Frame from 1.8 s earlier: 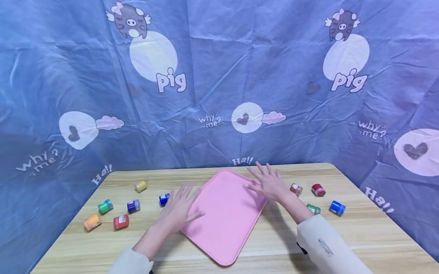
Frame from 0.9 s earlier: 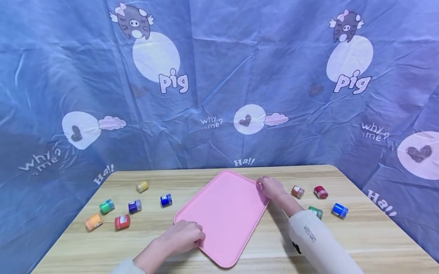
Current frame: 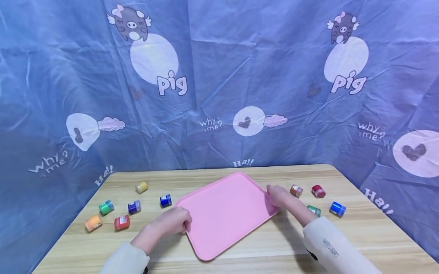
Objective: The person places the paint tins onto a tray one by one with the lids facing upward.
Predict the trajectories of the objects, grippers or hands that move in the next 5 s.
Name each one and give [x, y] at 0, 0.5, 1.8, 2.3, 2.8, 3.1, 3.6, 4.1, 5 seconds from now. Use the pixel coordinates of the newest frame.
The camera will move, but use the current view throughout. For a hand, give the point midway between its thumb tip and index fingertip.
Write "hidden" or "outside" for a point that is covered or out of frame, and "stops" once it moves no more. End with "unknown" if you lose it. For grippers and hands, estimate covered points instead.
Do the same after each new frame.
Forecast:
left hand: [187, 233] [190, 222] [188, 225] [188, 221] stops

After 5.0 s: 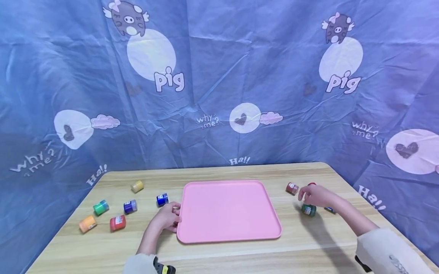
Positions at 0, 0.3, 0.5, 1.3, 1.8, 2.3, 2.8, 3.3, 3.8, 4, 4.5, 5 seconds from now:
dark green paint tin: [309, 210] [310, 212] [310, 212] [306, 211] [303, 209] [301, 209] [295, 203] [283, 195] [270, 189] [266, 187] [259, 183] [254, 184]
right hand: [309, 204] [317, 214] [317, 213] [313, 214] [309, 213] [308, 214] [301, 207] [288, 200] [275, 193] [270, 192] [261, 187] [258, 186]

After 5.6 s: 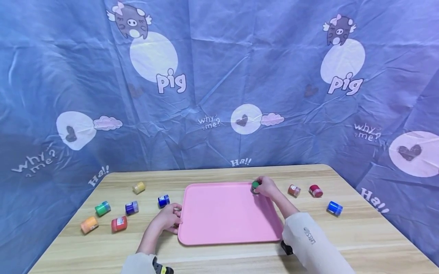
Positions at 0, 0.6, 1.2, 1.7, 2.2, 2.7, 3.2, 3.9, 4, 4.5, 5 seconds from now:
brown paint tin: [294, 190] [294, 190] [294, 190] [291, 191] [294, 193] [292, 192] [290, 193] [288, 193] [288, 192] [282, 188] [272, 187]
right hand: [260, 189] [265, 186] [287, 185] [297, 194] [299, 194] [299, 194] [297, 196] [295, 195] [295, 195] [288, 190] [277, 190]

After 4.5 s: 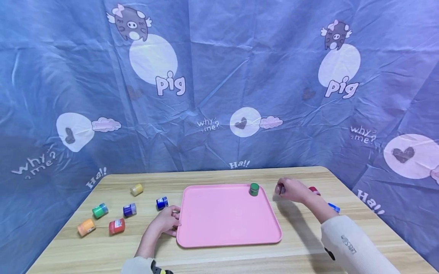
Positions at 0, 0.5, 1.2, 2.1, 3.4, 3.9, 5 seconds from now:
brown paint tin: [280, 190] [271, 188] [264, 190] [260, 198] stops
right hand: [286, 191] [275, 191] [266, 194] [264, 203] [285, 190] [315, 194] [339, 209]

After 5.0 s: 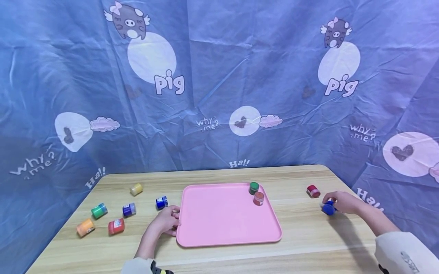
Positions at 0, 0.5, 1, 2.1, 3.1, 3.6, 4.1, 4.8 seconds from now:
blue paint tin: [329, 208] [326, 207] hidden [305, 199] [279, 200] [271, 203] [268, 206] [264, 210]

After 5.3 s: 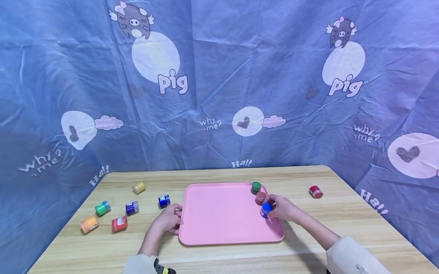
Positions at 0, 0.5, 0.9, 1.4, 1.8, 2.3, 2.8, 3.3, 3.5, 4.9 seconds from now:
dark red paint tin: [316, 192] [316, 192] [315, 191] [315, 191] [317, 193] [316, 196] [313, 196] [313, 197] [312, 197] [292, 201]
right hand: [272, 214] [285, 201] [307, 188] [321, 193] [323, 196] [323, 198] [320, 201] [320, 202] [320, 202] [296, 205]

